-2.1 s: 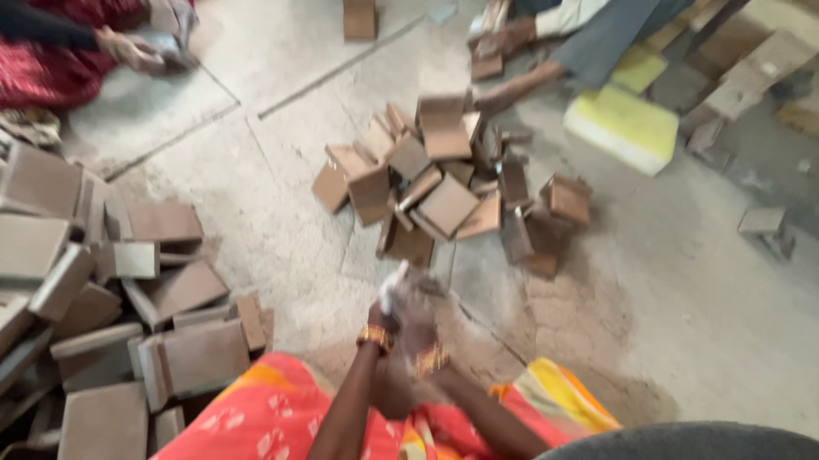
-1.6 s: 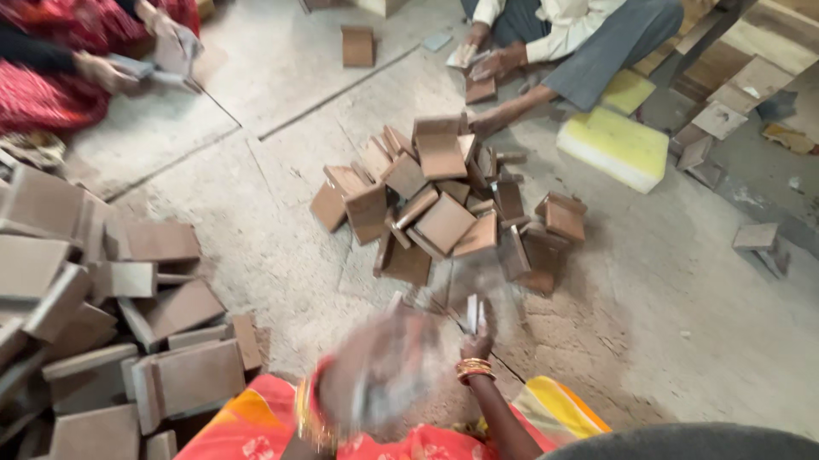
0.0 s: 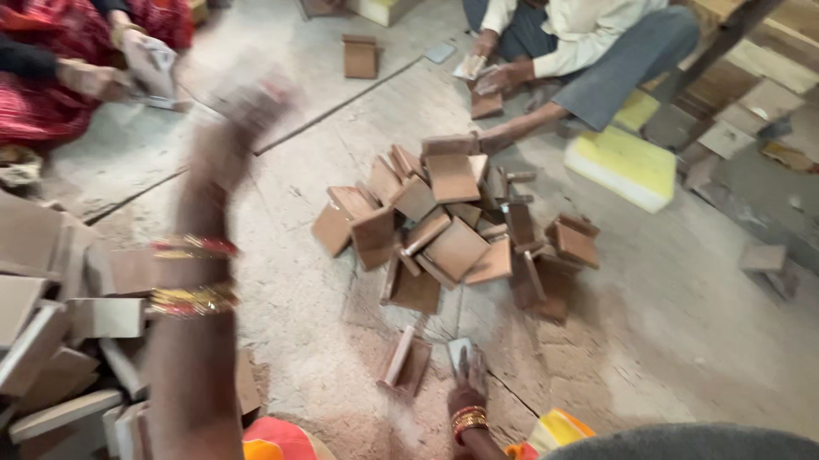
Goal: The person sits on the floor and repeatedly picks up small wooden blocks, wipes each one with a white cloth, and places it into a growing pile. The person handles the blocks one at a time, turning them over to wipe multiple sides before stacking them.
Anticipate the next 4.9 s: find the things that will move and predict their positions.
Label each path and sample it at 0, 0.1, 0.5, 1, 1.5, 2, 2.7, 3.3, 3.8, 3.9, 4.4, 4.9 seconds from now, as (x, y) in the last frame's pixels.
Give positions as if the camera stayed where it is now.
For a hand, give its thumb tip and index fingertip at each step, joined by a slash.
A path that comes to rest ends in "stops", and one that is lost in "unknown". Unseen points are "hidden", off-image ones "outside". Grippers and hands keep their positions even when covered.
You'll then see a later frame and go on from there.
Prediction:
brown wooden T-shaped block: (406, 362) (406, 362) (406, 362) (413, 365) (406, 369) (400, 377) (391, 383) (365, 381) (358, 382) (358, 385) (376, 366) (377, 368)
small white sanding cloth: (459, 354) (460, 354) (459, 352) (448, 329) (399, 333) (389, 361) (388, 355) (399, 383) (365, 355) (367, 355) (409, 334) (392, 378)
left hand: (282, 132)/(284, 122) (227, 128)/(177, 72) (258, 233)/(215, 164) (416, 339)/(391, 312) (399, 352)/(391, 346) (392, 372)/(386, 365) (390, 387)/(383, 372) (337, 384)/(339, 378) (339, 389)/(342, 384) (341, 388)/(342, 383) (359, 367)/(368, 347) (383, 403)/(360, 343)
right hand: (458, 378)/(464, 339) (458, 380)/(464, 342) (459, 379)/(466, 341) (451, 341)/(456, 325) (404, 341)/(391, 322) (398, 374)/(386, 352) (402, 369)/(388, 351) (425, 406)/(398, 377) (374, 374)/(364, 358) (377, 383)/(369, 365) (417, 355)/(399, 334) (401, 389)/(383, 373)

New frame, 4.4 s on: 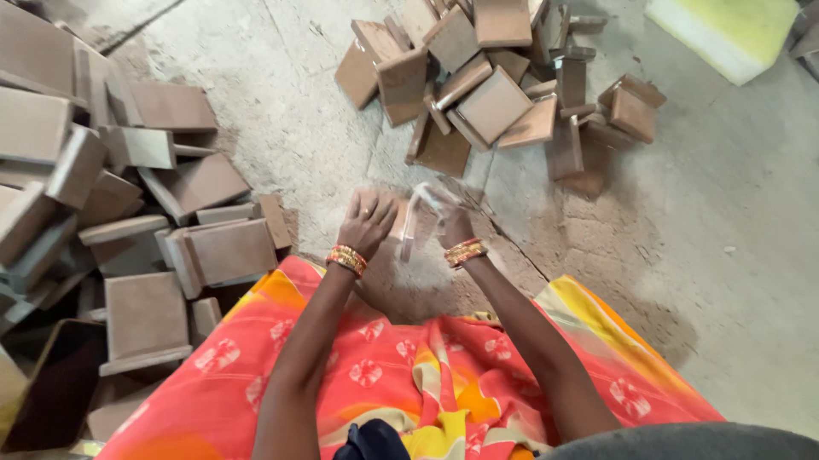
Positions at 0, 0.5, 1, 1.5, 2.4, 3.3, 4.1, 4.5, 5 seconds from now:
brown wooden T-shaped block: (398, 220) (397, 228) (399, 227) (398, 223) (416, 216) (420, 224) (404, 230) (413, 226) (409, 223)
small white sanding cloth: (433, 198) (413, 237) (421, 233) (422, 230) (446, 209) (409, 215) (423, 222) (419, 244) (430, 218)
left hand: (382, 225)/(391, 208) (403, 259)/(384, 204) (405, 259)/(383, 209) (405, 253)/(382, 203) (403, 222)/(403, 213) (414, 255)/(390, 203) (411, 259)/(383, 207) stops
right hand: (439, 219)/(422, 198) (420, 248)/(405, 232) (431, 249)/(419, 232) (430, 241)/(416, 225) (448, 221)/(446, 196) (402, 238)/(397, 209) (438, 252)/(416, 215) (421, 262)/(419, 235) (443, 242)/(424, 206)

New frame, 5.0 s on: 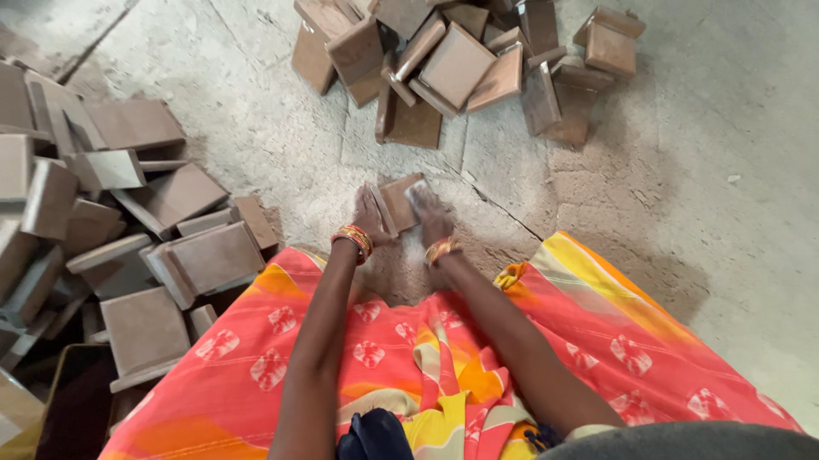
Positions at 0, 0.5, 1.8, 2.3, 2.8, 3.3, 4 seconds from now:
brown wooden T-shaped block: (399, 203) (404, 207) (401, 225) (394, 225) (402, 214) (421, 224) (423, 218)
small white sanding cloth: (417, 194) (423, 209) (402, 214) (414, 199) (426, 195) (375, 204) (381, 211)
left hand: (401, 237)/(371, 184) (387, 190)/(362, 178) (420, 239)/(360, 208) (423, 239)/(359, 203) (423, 234)/(368, 190) (410, 226)/(380, 195) (376, 188)/(392, 186)
right hand: (433, 216)/(409, 183) (427, 213)/(413, 190) (429, 221)/(401, 203) (418, 221)/(399, 201) (440, 216)/(420, 190) (388, 224)/(374, 191) (392, 237)/(383, 196)

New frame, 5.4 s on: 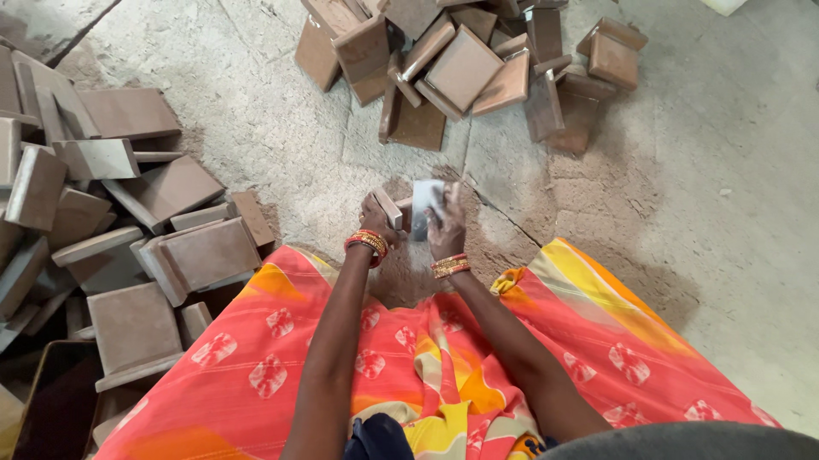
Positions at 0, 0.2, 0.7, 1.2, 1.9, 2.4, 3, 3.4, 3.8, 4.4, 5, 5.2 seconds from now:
brown wooden T-shaped block: (403, 211) (405, 211) (397, 211) (416, 208) (416, 206) (396, 203) (396, 203) (405, 201) (414, 198) (407, 210) stops
small white sanding cloth: (427, 207) (430, 215) (396, 182) (462, 191) (477, 194) (414, 189) (418, 178) (431, 201) (411, 210) (435, 184) (416, 194) (419, 190)
left hand: (412, 240)/(362, 186) (412, 240)/(362, 187) (412, 232)/(362, 189) (410, 237)/(363, 187) (409, 238)/(363, 184) (406, 242)/(367, 183) (407, 236)/(375, 206) (401, 207)/(360, 183) (394, 180)/(371, 172) (388, 204)/(377, 195) stops
right hand: (423, 206)/(436, 180) (427, 212)/(452, 190) (393, 185)/(401, 158) (452, 191)/(459, 185) (466, 184)/(476, 186) (410, 192)/(421, 186) (422, 182)/(430, 174) (424, 204)/(444, 187) (422, 233)/(416, 196) (431, 204)/(420, 170) (418, 203)/(407, 182) (420, 200)/(414, 177)

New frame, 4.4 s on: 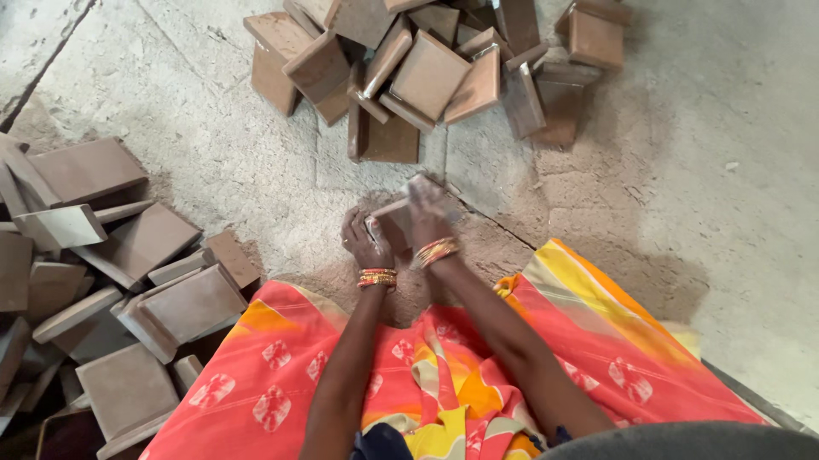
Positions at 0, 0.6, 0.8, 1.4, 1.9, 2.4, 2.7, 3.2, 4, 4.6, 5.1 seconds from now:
brown wooden T-shaped block: (394, 222) (389, 230) (390, 226) (398, 213) (398, 211) (396, 209) (397, 203) (385, 212) (387, 213) (395, 206) (403, 204)
small white sanding cloth: (421, 190) (402, 203) (405, 200) (417, 228) (409, 238) (398, 235) (380, 190) (397, 193) (411, 209) (401, 206) (428, 192)
left hand: (374, 219)/(362, 210) (378, 229)/(366, 217) (377, 225)/(365, 212) (376, 193)/(352, 192) (366, 189)/(351, 187) (363, 185)/(351, 183) (360, 186)/(355, 183) (360, 183)/(351, 183) (406, 238)/(352, 189) (396, 207)/(359, 189) (382, 189)/(371, 191)
right hand: (419, 211)/(403, 178) (406, 212)/(391, 192) (407, 210)/(398, 188) (428, 242)/(411, 210) (417, 246)/(396, 222) (386, 247)/(383, 216) (386, 205)/(364, 174) (400, 211)/(393, 171) (425, 225)/(395, 200) (401, 228)/(397, 199) (428, 212)/(417, 178)

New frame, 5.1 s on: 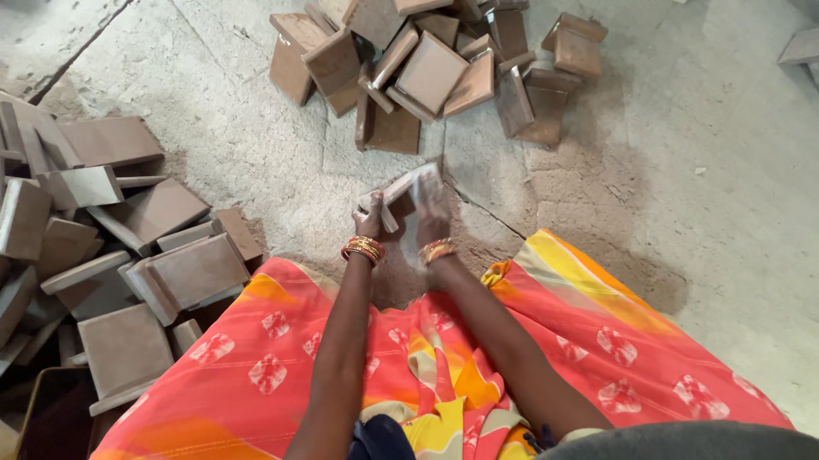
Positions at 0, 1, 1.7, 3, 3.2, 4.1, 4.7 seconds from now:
small white sanding cloth: (426, 183) (426, 191) (413, 217) (414, 211) (404, 209) (389, 187) (402, 178)
left hand: (382, 179)/(371, 186) (406, 216)/(356, 186) (402, 244)/(368, 181) (402, 202)/(363, 173) (386, 183)/(361, 169) (379, 185)/(362, 172) (386, 188)/(362, 176)
right hand: (425, 203)/(416, 168) (434, 209)/(415, 185) (420, 237)/(414, 207) (425, 229)/(407, 202) (408, 227)/(391, 207) (390, 208)/(377, 194) (414, 192)/(386, 163)

